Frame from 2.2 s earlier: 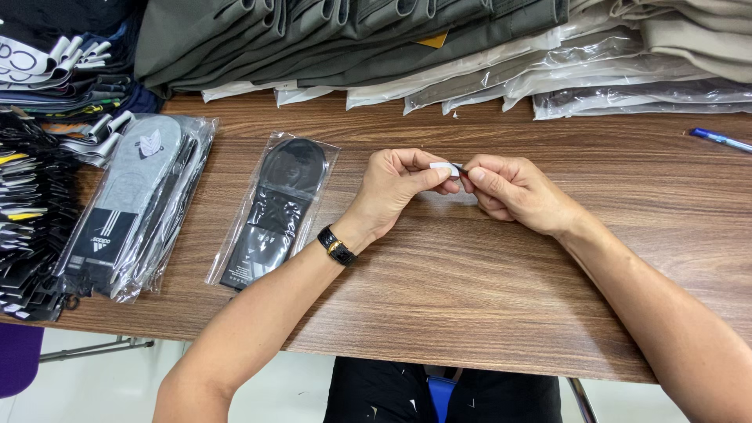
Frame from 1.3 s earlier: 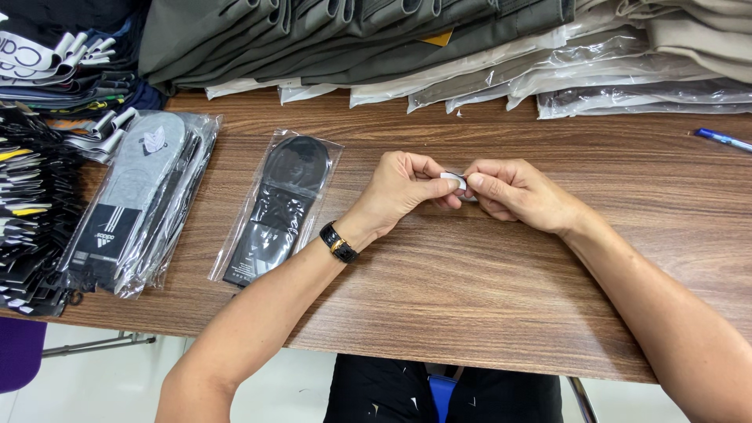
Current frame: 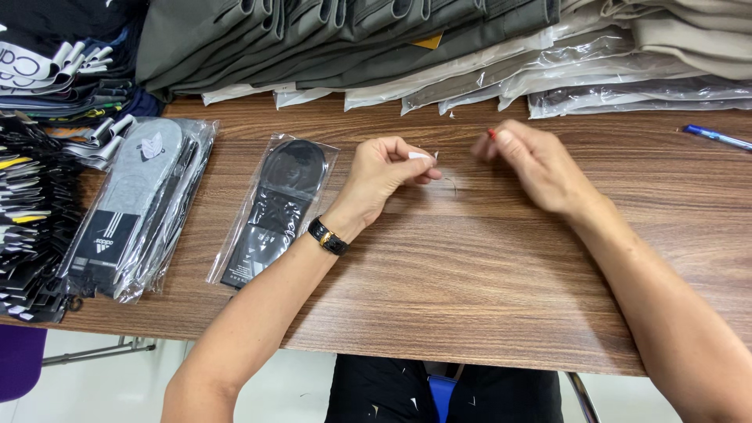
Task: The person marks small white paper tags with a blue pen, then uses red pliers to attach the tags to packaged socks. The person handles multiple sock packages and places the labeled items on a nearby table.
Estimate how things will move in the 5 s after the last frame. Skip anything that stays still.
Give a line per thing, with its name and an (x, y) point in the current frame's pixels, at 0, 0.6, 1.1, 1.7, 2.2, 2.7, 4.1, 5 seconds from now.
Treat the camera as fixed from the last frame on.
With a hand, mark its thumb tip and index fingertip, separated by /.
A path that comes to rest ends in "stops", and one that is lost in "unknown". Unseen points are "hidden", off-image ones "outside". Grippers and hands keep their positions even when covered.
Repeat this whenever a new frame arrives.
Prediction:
small white paper tag: (422, 156) (391, 123) (419, 144) (440, 163) (448, 147) (446, 193) (447, 207) (444, 206)
red thread snips: (491, 135) (458, 137) (528, 139) (546, 126) stops
blue pen: (723, 139) (723, 139) (723, 139) (723, 139) (723, 139) (723, 139) (537, 181) (503, 188)
left hand: (428, 159)/(424, 159) (397, 123)/(401, 115) (417, 143)/(425, 138) (433, 154)/(446, 156) (443, 165)/(451, 152) (438, 167)/(447, 149) (433, 253)/(450, 217) (427, 257)/(445, 216)
right hand: (497, 133)/(483, 156) (457, 145)/(457, 118) (485, 159)/(501, 106) (452, 170)/(451, 159) (460, 159)/(466, 159) (645, 89)/(650, 91) (536, 197)/(516, 164) (494, 224)/(506, 201)

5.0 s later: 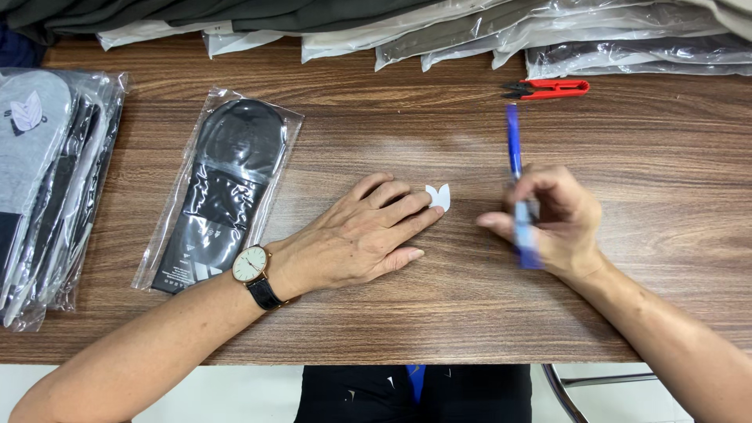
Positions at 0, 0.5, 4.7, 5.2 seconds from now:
blue pen: (521, 188) (527, 186) (434, 351) (420, 389)
right hand: (495, 219)/(512, 192) (497, 191)/(497, 192) (438, 327)/(435, 336) (416, 386)/(426, 401)

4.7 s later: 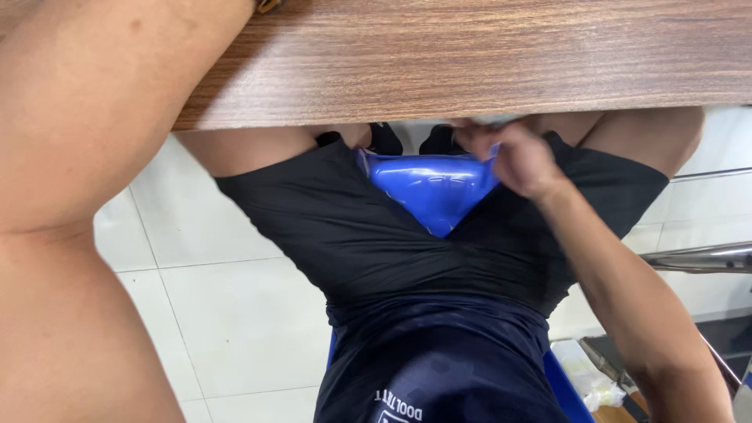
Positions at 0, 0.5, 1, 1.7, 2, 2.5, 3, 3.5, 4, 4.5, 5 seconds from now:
blue pen: (495, 150) (453, 212) (667, 223) outside outside outside outside outside outside outside outside
right hand: (486, 134)/(479, 148) (441, 216)/(452, 231) (675, 267)/(607, 259) outside outside outside outside outside outside outside outside

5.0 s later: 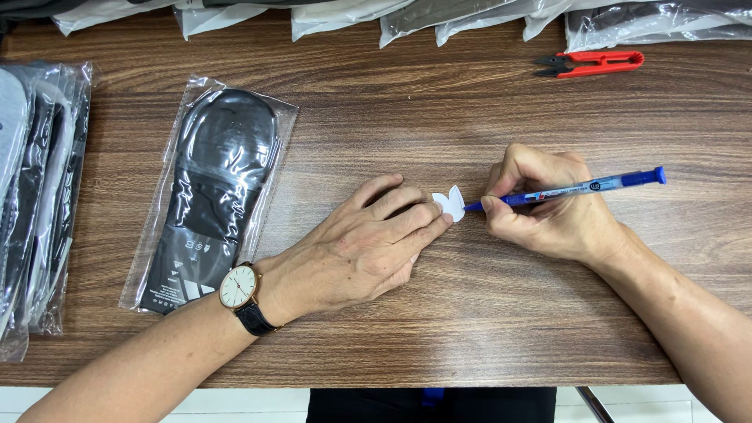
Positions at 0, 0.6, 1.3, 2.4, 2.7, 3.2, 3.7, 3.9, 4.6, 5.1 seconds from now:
blue pen: (564, 192) (579, 185) (554, 189) (544, 197) (541, 199) (541, 199) (545, 194) (563, 181) (548, 194) (547, 198)
left hand: (416, 260)/(449, 218) (414, 262)/(450, 221) (412, 259)/(448, 225) (410, 259)/(445, 223) (413, 261)/(445, 224) (394, 267)/(442, 218) (398, 271)/(443, 216) stops
right hand: (482, 204)/(506, 201) (489, 200)/(507, 196) (477, 207)/(495, 202) (471, 209)/(487, 204) (470, 217)/(486, 210) (470, 223)/(486, 214) (480, 225)/(495, 218) (488, 201)/(500, 198) (474, 211)/(492, 203) (473, 221)/(494, 212)

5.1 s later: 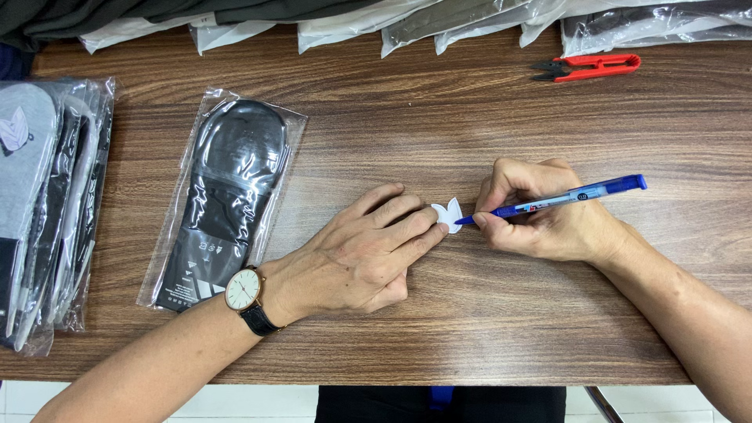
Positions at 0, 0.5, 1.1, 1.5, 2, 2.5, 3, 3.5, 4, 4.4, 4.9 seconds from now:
right hand: (475, 225)/(496, 215) (475, 210)/(494, 205) (476, 209)/(495, 204) (474, 223)/(493, 214) (478, 227)/(496, 218) (475, 220)/(490, 212) (471, 215)/(487, 208) (476, 224)/(493, 217) (480, 215)/(497, 208) (476, 219)/(494, 211) (478, 210)/(498, 207)

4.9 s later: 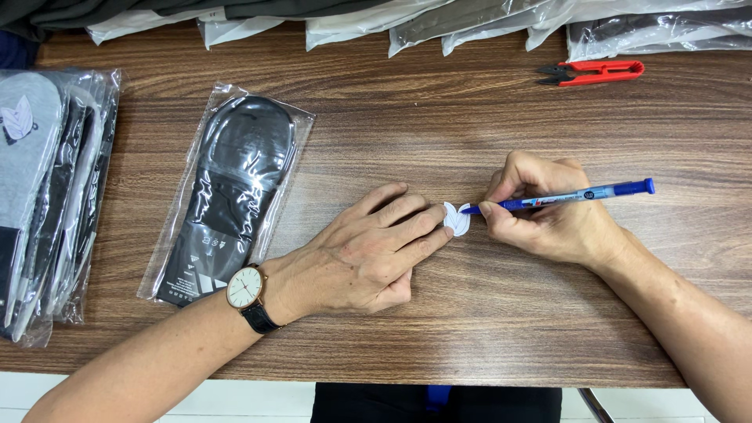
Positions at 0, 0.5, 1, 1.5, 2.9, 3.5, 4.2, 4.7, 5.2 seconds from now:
blue pen: (558, 199) (560, 197) (554, 200) (555, 202) (562, 192) (552, 196) (552, 200) (549, 201) (544, 206)

